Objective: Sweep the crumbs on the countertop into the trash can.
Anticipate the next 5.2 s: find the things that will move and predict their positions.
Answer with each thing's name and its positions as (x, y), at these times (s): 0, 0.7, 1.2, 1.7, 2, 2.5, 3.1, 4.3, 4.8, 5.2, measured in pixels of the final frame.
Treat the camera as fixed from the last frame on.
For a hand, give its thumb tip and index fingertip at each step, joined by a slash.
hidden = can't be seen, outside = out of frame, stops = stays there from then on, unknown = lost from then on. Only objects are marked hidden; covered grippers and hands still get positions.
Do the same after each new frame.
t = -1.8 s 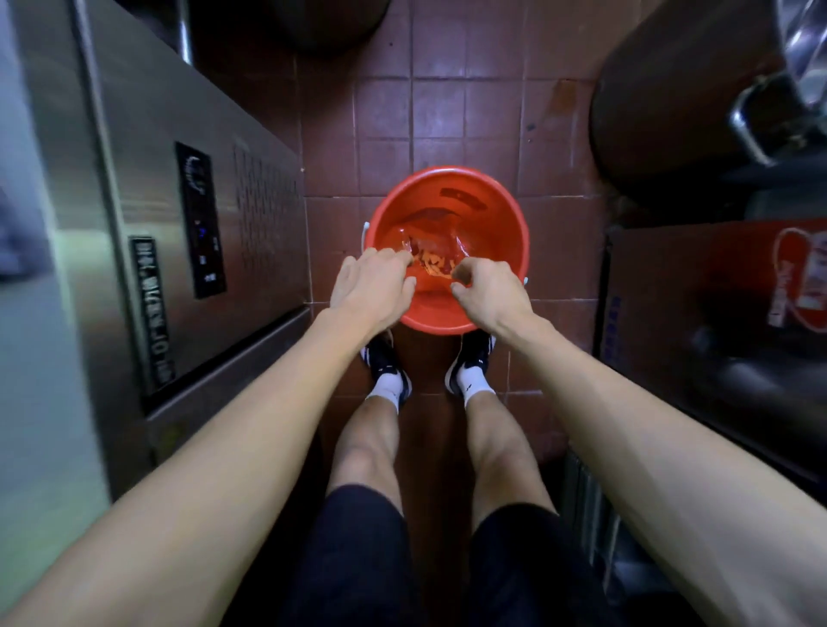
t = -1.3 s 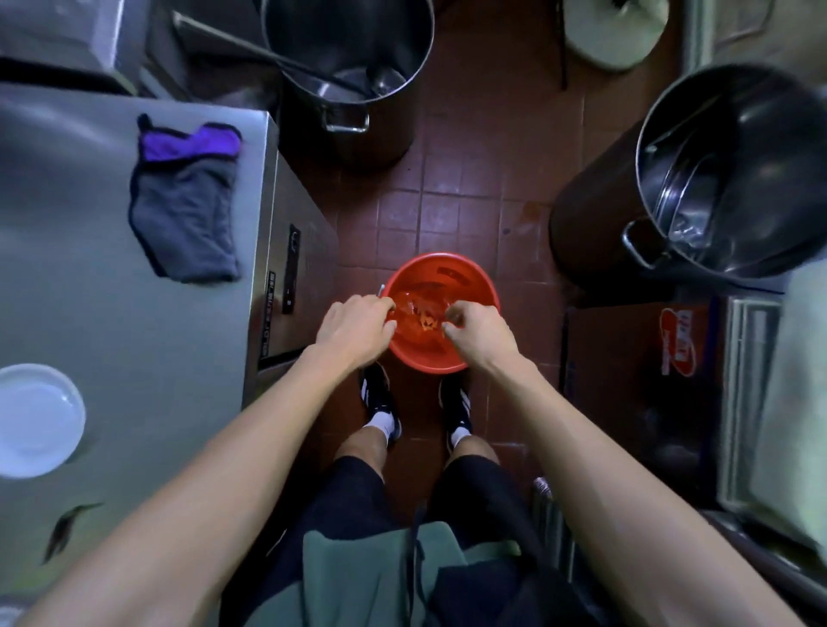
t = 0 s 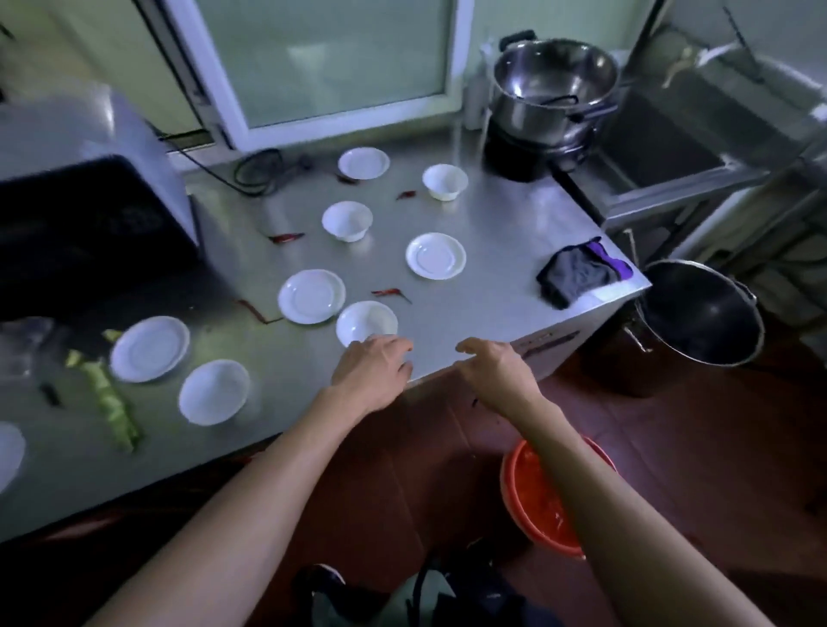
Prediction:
small yellow food scrap: (74, 358) (74, 358) (74, 358) (74, 358) (81, 353) (89, 361) (86, 359) hidden (112, 357) (194, 371)
small yellow food scrap: (112, 335) (112, 335) (112, 335) (112, 335) (112, 335) (115, 333) (108, 333) (119, 331) (140, 343) (234, 380)
left hand: (410, 361)/(408, 348) (121, 419)/(125, 410) (36, 393)/(45, 382) (48, 361)/(57, 355) (62, 352)/(71, 347) (66, 358)/(73, 353) (67, 359)/(70, 352) (60, 354)/(64, 353) (95, 357)/(99, 357) (179, 373)/(182, 373)
right hand: (460, 362)/(457, 348) (191, 391)/(193, 377) (121, 360)/(121, 350) (112, 337)/(105, 329) (112, 330)/(110, 326) (117, 331)/(119, 332) (108, 328)/(106, 330) (126, 327)/(119, 327) (147, 344)/(146, 341) (240, 382)/(238, 377)

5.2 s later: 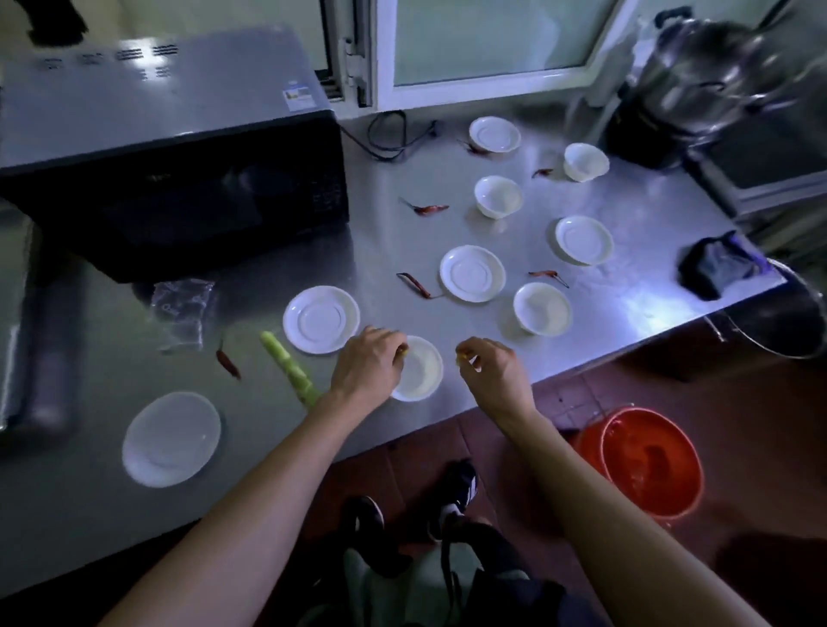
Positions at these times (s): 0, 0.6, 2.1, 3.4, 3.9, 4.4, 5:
small yellow food scrap: (402, 349) (656, 411) (721, 437) hidden hidden hidden hidden
small yellow food scrap: (459, 359) (717, 460) (739, 478) (640, 463) hidden hidden hidden
left hand: (400, 351)/(401, 351) (666, 418)/(667, 416) (735, 435)/(734, 435) (641, 448)/(643, 448) (655, 445)/(655, 443) (710, 428)/(709, 423) (809, 396)/(803, 382)
right hand: (465, 362)/(461, 357) (719, 466)/(717, 461) (742, 481)/(736, 477) (641, 466)/(640, 464) (651, 471)/(649, 470) (714, 455)/(708, 455) outside/(823, 424)

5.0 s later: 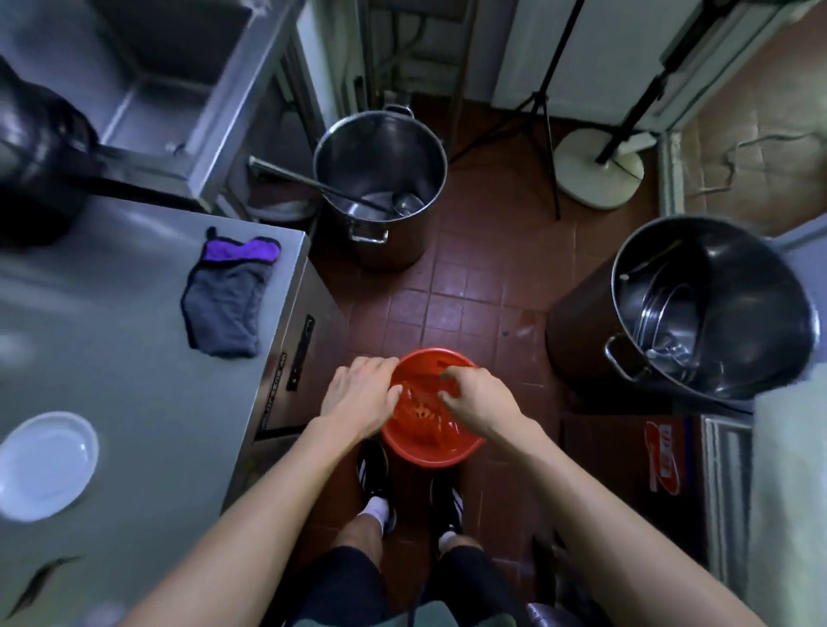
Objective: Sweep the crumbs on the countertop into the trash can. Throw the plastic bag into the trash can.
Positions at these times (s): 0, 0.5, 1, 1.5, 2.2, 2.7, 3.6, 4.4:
left hand: (400, 383)/(394, 354) (347, 425)/(326, 390) outside outside outside outside outside outside
right hand: (440, 389)/(440, 377) (397, 421)/(386, 399) outside/(191, 623) outside outside outside outside outside

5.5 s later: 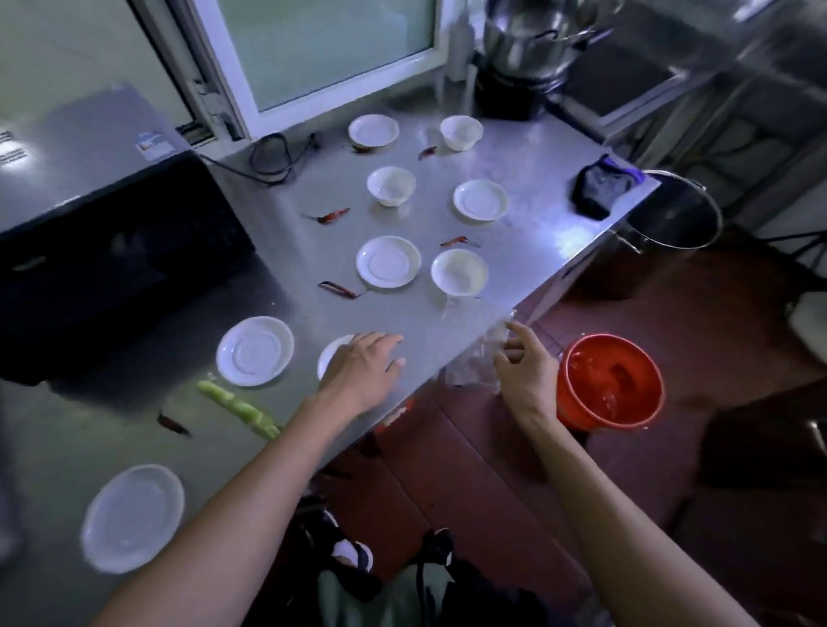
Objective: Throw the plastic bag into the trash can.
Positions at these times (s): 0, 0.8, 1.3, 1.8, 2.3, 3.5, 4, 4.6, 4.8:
clear plastic bag: (479, 356) (631, 340) (677, 355) (726, 350) (685, 347) (621, 358) (629, 353) (636, 347) (639, 346)
left hand: (399, 356)/(399, 334) (570, 323)/(571, 311) (620, 324)/(619, 317) (678, 330)/(672, 325) (652, 335)/(649, 333) (595, 364)/(594, 363) (590, 362)/(587, 359) stops
right hand: (502, 355)/(506, 322) (649, 354)/(663, 337) (688, 380)/(702, 365) (731, 376)/(734, 367) (689, 371)/(691, 368) (622, 383)/(622, 379) (633, 376)/(633, 373) (639, 372)/(639, 369) (642, 371)/(642, 368)

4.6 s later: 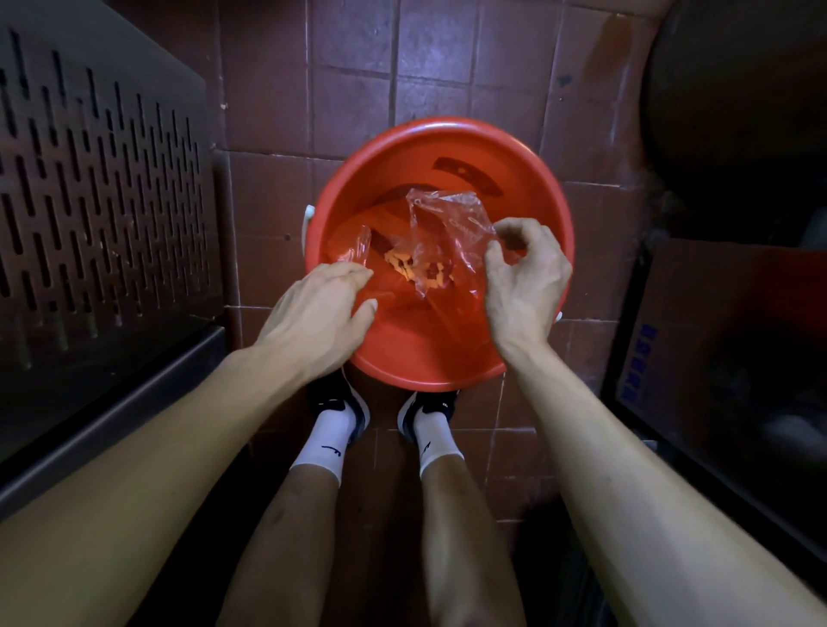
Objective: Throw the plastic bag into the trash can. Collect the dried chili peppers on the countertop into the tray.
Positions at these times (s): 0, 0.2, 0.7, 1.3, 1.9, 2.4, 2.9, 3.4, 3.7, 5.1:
clear plastic bag: (451, 237) (455, 228) (462, 227) (407, 282) (419, 288) (419, 288) hidden hidden hidden hidden
left hand: (372, 297)/(365, 264) (372, 297)/(365, 264) (378, 303)/(373, 268) (375, 312)/(366, 273) (384, 333)/(386, 287) (287, 489)/(281, 346) unknown
right hand: (497, 246)/(493, 232) (503, 239)/(497, 224) (509, 248)/(504, 231) (444, 296)/(441, 280) (452, 328)/(450, 302) (479, 501)/(460, 404) unknown

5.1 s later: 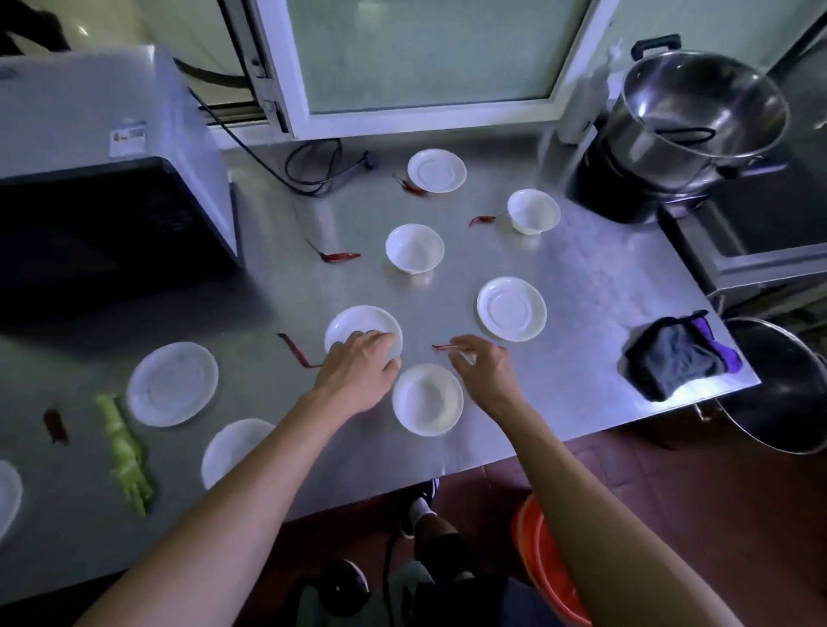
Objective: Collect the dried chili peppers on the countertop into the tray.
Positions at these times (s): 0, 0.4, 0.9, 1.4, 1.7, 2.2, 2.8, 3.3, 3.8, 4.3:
dried red chili pepper: (450, 346) (448, 348) (441, 331) (392, 268) (380, 254) (378, 257) (377, 277) (323, 312) (184, 415) outside
dried red chili pepper: (339, 257) (339, 257) (339, 257) (339, 257) (341, 255) (344, 270) (332, 292) (265, 345) (111, 464) outside
left hand: (392, 356)/(390, 343) (413, 335)/(409, 320) (384, 314)/(388, 304) (338, 273)/(341, 264) (330, 254)/(336, 248) (332, 263)/(336, 263) (322, 291)/(326, 290) (254, 346)/(263, 347) (92, 486)/(100, 470) outside
right hand: (456, 357)/(450, 347) (454, 348)/(452, 344) (445, 330)/(449, 334) (392, 266)/(390, 264) (382, 252)/(377, 250) (381, 254)/(376, 251) (382, 274)/(377, 273) (328, 310)/(320, 310) (188, 417)/(180, 416) outside

